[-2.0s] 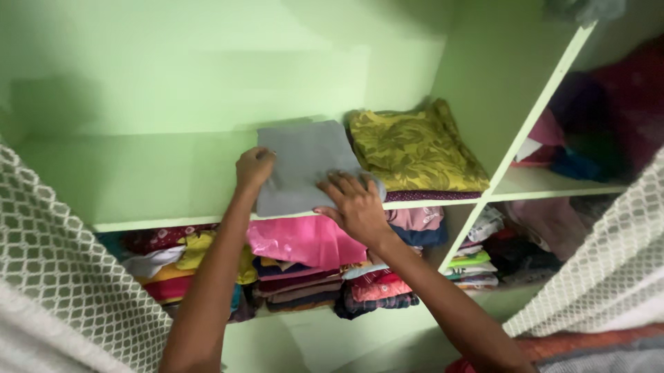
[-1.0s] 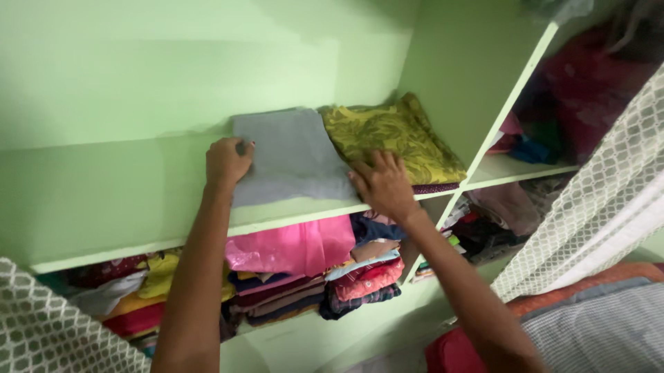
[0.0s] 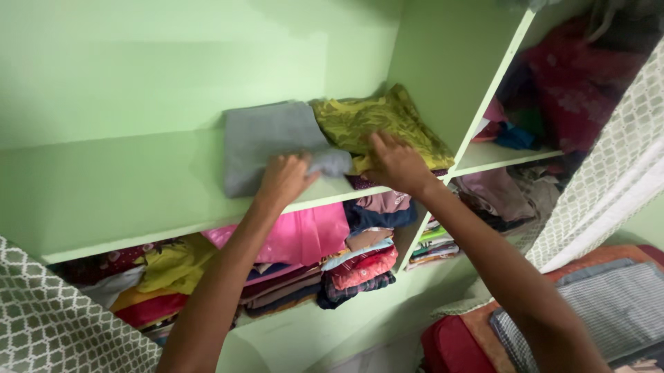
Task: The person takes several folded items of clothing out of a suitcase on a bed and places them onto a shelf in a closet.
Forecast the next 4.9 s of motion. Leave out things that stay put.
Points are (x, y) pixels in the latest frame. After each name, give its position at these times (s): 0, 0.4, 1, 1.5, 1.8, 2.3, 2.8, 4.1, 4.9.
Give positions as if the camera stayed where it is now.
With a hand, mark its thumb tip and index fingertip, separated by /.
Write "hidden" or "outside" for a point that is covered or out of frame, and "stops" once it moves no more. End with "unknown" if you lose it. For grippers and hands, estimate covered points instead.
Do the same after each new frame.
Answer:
left hand: (320, 179)/(304, 155) (344, 182)/(347, 162) (361, 172)/(346, 175) (378, 146)/(375, 138) (379, 162)/(360, 142) (386, 193)/(368, 170) outside/(583, 351) (629, 345)/(632, 321) (602, 310)/(609, 291)
right hand: (365, 175)/(369, 139) (379, 178)/(373, 166) (414, 159)/(413, 151) (399, 144)/(401, 135) (387, 158)/(395, 137) (427, 208)/(444, 187) outside outside (663, 369)/outside

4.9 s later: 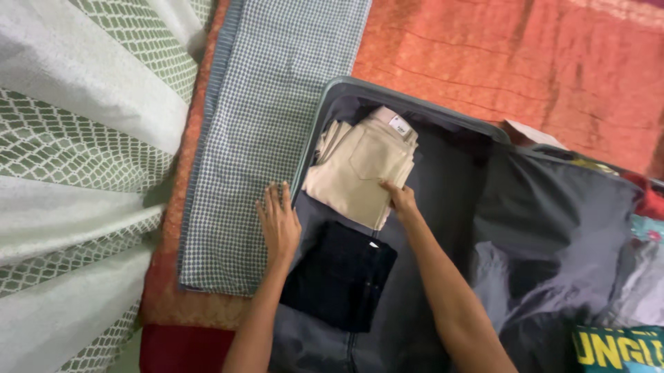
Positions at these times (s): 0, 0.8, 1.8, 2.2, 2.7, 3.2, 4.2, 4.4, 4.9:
beige trousers: (362, 170) outside outside (650, 338) outside (653, 361) outside (650, 369) outside
left hand: (294, 208)/(283, 182) (368, 300)/(378, 284) (545, 298)/(561, 291) (493, 266)/(483, 264) (557, 307)/(537, 283) (464, 277)/(450, 261) (596, 348)/(587, 348) (591, 349)/(591, 353) outside
right hand: (383, 182)/(388, 185) outside outside outside outside outside outside outside/(648, 365) outside

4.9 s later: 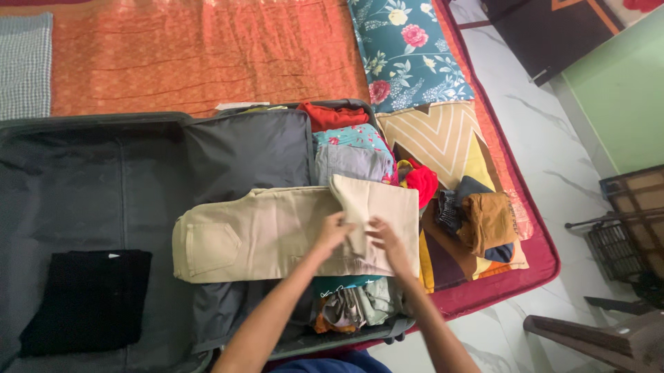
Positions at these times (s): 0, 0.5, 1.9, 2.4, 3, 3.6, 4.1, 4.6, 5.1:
beige trousers: (306, 232) (359, 230) (281, 235) (294, 238) (276, 237) (265, 243) (216, 222) (325, 223) (345, 205)
left hand: (358, 226)/(358, 217) (388, 257)/(390, 243) (221, 237)/(211, 235) (247, 253)/(237, 249) (191, 256)/(184, 254) (197, 257)/(179, 252) (199, 184)/(224, 189) (286, 203)/(298, 203) (322, 211)/(332, 230)
right hand: (375, 232)/(370, 218) (540, 218)/(540, 214) (327, 259)/(327, 242) (352, 250)/(353, 234) (328, 295)/(333, 275) (352, 233)/(367, 222) (252, 245)/(238, 230) (337, 315)/(317, 295) (366, 246)/(356, 239)

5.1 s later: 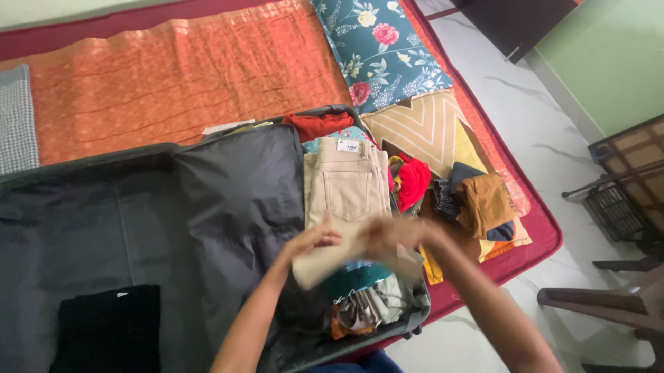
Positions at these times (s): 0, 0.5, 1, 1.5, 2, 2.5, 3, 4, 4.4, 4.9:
beige trousers: (350, 207) (340, 200) (346, 182) (342, 185) (341, 183) (341, 183) (341, 183) (292, 250) outside outside
left hand: (326, 215)/(338, 232) (313, 224)/(305, 209) (310, 196)/(299, 194) (307, 217)/(294, 217) (334, 219)/(316, 189) (338, 222)/(312, 193) (304, 241)/(296, 229) (245, 365)/(261, 334) outside outside
right hand: (375, 244)/(364, 239) (376, 202)/(373, 204) (384, 179)/(388, 176) (376, 209)/(389, 200) (322, 214)/(317, 192) (349, 174)/(353, 150) (328, 225)/(323, 203) (325, 259)/(304, 247) outside outside

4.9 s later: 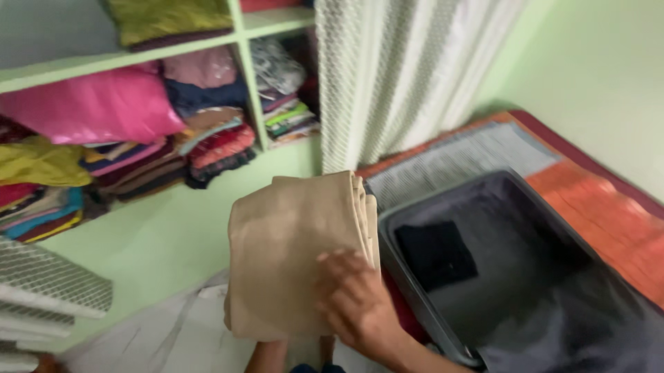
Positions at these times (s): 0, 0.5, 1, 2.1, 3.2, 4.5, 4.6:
beige trousers: (299, 256) (258, 203) (248, 192) outside (80, 31) (102, 57) (102, 57)
left hand: (255, 261)/(278, 244) (214, 196)/(237, 183) (210, 170)/(232, 161) outside outside (28, 1)/outside (30, 13)/outside
right hand: (320, 310)/(318, 290) (287, 182)/(281, 171) (275, 124)/(289, 96) outside outside outside outside

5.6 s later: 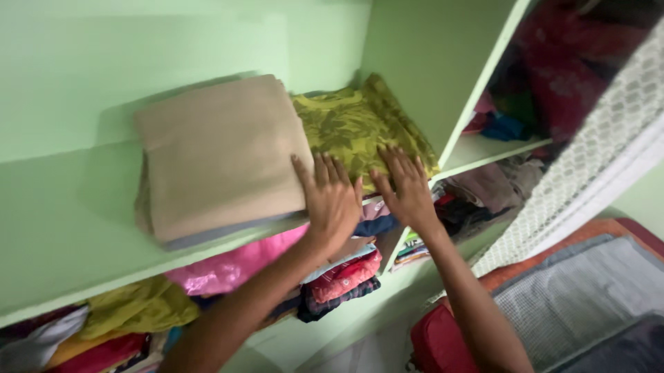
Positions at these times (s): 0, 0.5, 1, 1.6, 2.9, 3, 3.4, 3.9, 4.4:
black folded garment: hidden outside outside outside (582, 369) (582, 368) outside outside outside
left hand: (364, 182)/(336, 159) (494, 322)/(489, 281) outside outside (569, 372)/(562, 343) (569, 370)/(558, 342) (608, 359)/(582, 363) outside outside
right hand: (373, 177)/(384, 149) (505, 327)/(538, 307) outside outside outside outside outside outside outside

